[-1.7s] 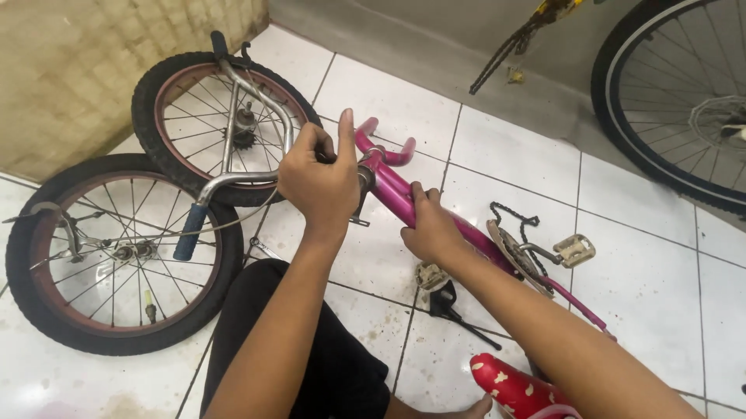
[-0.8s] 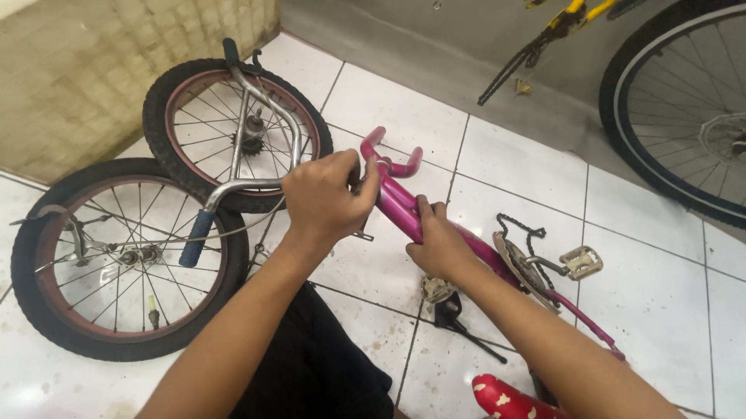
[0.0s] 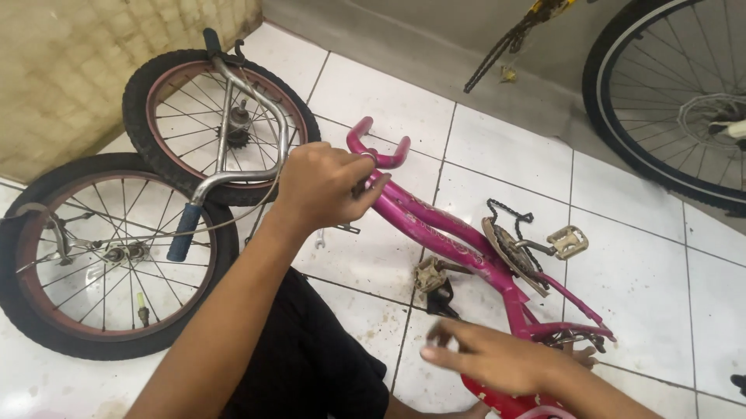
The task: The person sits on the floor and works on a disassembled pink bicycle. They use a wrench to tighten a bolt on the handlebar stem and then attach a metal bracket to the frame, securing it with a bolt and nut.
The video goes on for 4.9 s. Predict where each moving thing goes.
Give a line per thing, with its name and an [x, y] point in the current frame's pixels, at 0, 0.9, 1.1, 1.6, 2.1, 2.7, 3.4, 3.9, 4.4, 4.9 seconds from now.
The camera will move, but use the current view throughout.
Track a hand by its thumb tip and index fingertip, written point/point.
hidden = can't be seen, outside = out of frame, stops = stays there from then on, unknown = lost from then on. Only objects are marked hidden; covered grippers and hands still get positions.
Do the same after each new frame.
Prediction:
pink bicycle frame: [457, 242] [453, 241] [451, 236] [447, 240] [445, 240] [458, 239] [476, 213] [474, 209] stops
metal handlebar stem: [359, 184] [322, 176] [313, 176] [354, 210] [341, 185] [344, 179] [384, 210] [381, 225] [371, 223] [359, 232]
left hand: [373, 169]/[357, 180] [353, 162]/[354, 172] [334, 153]/[335, 165] [383, 234]/[375, 213] [363, 196]/[358, 173] [371, 181]/[360, 180] [412, 218]/[391, 175] [413, 228]/[374, 182] [400, 215]/[373, 176] [387, 221]/[402, 188]
right hand: [430, 348]/[431, 345] [449, 403]/[453, 393] [446, 396]/[457, 394] [451, 399]/[461, 402] [461, 396]/[461, 401] [472, 371]/[474, 368] [522, 344]/[518, 339] [407, 145]/[439, 151] [407, 137]/[412, 135] [397, 135]/[419, 121]

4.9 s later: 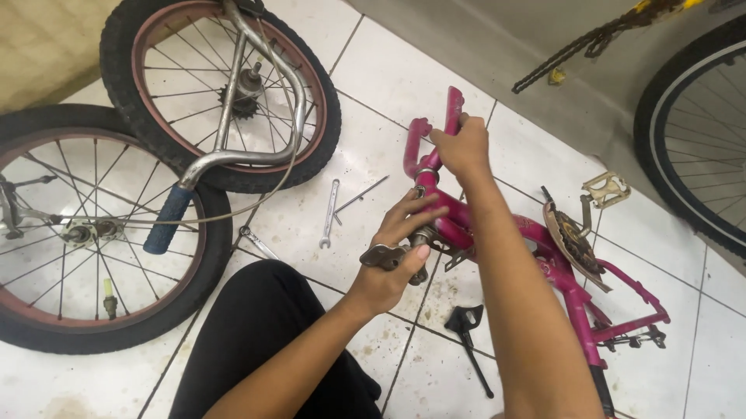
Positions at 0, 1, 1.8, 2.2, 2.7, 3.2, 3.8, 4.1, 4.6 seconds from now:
pink bicycle frame: [525, 239] [548, 262] [543, 261] [544, 257] [537, 254] [531, 254] [531, 259] stops
metal handlebar stem: [390, 256] [396, 249] [400, 245] [398, 239] [400, 246] [392, 242] [395, 237] stops
left hand: [430, 250]/[449, 209] [405, 238]/[443, 203] [408, 217]/[415, 234] [403, 216]/[420, 200] [405, 223]/[418, 208] [403, 219]/[417, 203] [410, 221]/[420, 209] stops
right hand: [433, 134]/[459, 121] [445, 262]/[460, 208] [473, 246]/[470, 192] [444, 260]/[447, 207] [429, 241]/[433, 222] [415, 225]/[411, 213] [423, 276]/[411, 255] [429, 286]/[410, 272] [414, 268]/[407, 260]

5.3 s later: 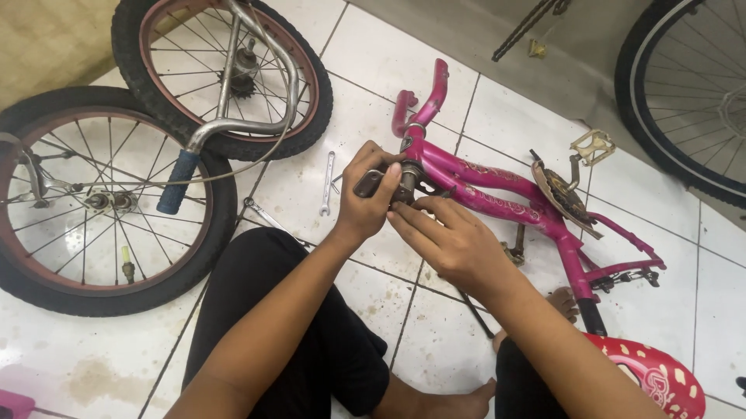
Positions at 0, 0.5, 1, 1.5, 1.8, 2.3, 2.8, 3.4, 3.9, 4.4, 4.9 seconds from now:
right hand: [411, 222]/[394, 214] [400, 219]/[384, 213] [399, 210]/[392, 208] [398, 203]/[401, 211] [402, 203]/[404, 215] [402, 206]/[401, 218] [407, 205]/[406, 213] [403, 203]/[402, 210] [408, 206]/[403, 214] [407, 205]/[406, 215] [415, 206]/[407, 215]

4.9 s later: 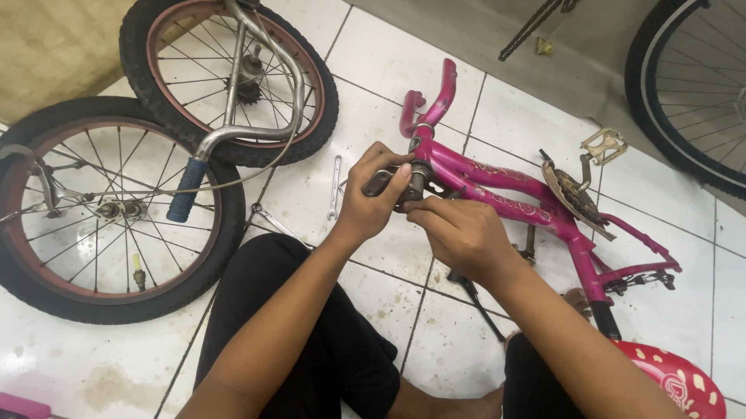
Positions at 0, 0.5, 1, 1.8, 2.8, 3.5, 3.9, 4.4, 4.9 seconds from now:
silver combination wrench with dark ring end: [276, 225] [276, 225] [276, 225] [276, 225] [276, 225] [276, 225] [276, 225] [276, 225] [300, 244]
left hand: [410, 166]/[415, 160] [411, 167]/[416, 160] [411, 168]/[416, 161] [410, 169]/[414, 162] [389, 162]/[425, 198] [390, 161]/[416, 199] [404, 174]/[405, 175] [357, 165]/[407, 161] [294, 160]/[305, 145]
right hand: [419, 207]/[412, 217] [417, 208]/[409, 218] [426, 210]/[414, 216] [413, 216]/[409, 215] [415, 209]/[409, 211] [418, 207]/[401, 205] [457, 242]/[413, 210] [456, 247]/[433, 192] [307, 237]/[316, 220]

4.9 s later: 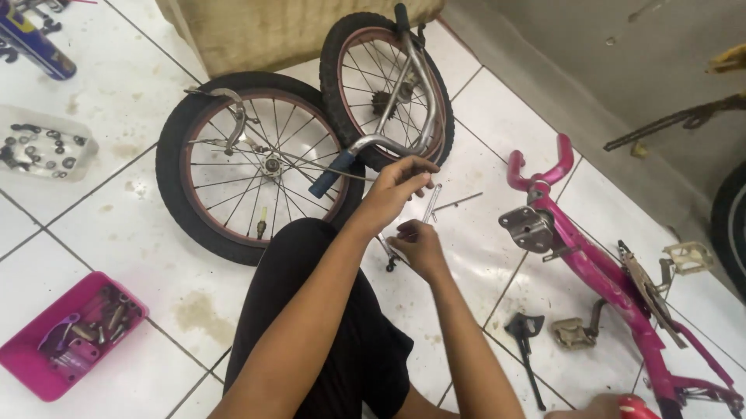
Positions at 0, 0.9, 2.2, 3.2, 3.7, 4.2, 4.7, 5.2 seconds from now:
pink bicycle frame: [600, 274] [600, 274] [612, 290] [595, 277] [595, 282] [590, 278] [589, 277] [587, 271]
metal handlebar stem: [528, 229] [528, 229] [508, 237] [503, 251] [509, 227] [494, 251] [499, 252] [500, 249]
silver combination wrench with dark ring end: [386, 247] [400, 234] [570, 230] [575, 226] [572, 229] [561, 232] [562, 234] [578, 256]
left hand: [427, 177]/[437, 168] [417, 181]/[420, 172] [512, 240]/[501, 239] [529, 243]/[527, 261] [535, 222]/[538, 232] [515, 247]/[516, 263] [526, 239]/[524, 236] [515, 236]/[527, 220]
right hand: [389, 244]/[399, 232] [403, 252]/[401, 242] [532, 247]/[542, 235] [565, 233]/[556, 238] [563, 236]/[552, 241] [553, 243]/[545, 248] [551, 246]/[544, 249] [550, 251]/[535, 267]

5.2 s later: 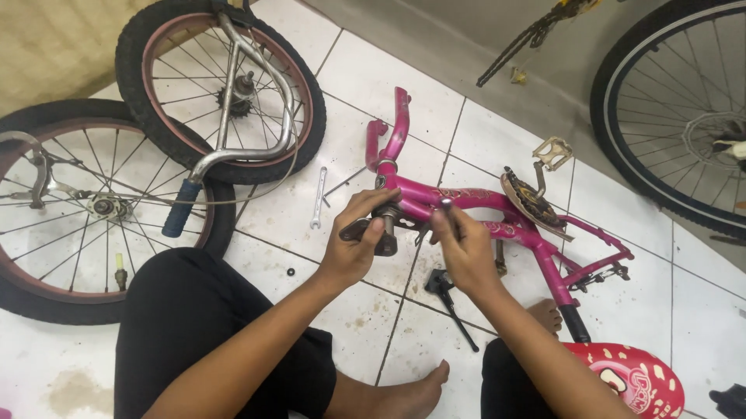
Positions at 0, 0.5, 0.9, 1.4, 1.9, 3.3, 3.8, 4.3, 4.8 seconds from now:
metal handlebar stem: [373, 233] [373, 236] [375, 237] [372, 229] [378, 238] [391, 191] [394, 201] [395, 202] [394, 212]
silver combination wrench with dark ring end: [450, 218] [426, 232] [432, 230] [455, 222] [439, 228] [429, 197] [428, 194] [429, 199] [437, 188]
left hand: [383, 215]/[402, 191] [383, 216]/[403, 197] [397, 219]/[406, 195] [408, 237]/[404, 203] [366, 191]/[384, 167] [405, 169]/[417, 160] [380, 159]/[389, 190] [386, 156]/[390, 191] [374, 167]/[384, 201]
right hand: [438, 214]/[432, 232] [421, 225]/[427, 234] [424, 237]/[420, 236] [421, 247]/[444, 214] [427, 237]/[444, 217] [418, 200]/[431, 192] [424, 201]/[436, 196] [422, 206]/[434, 199] [423, 191]/[432, 200]

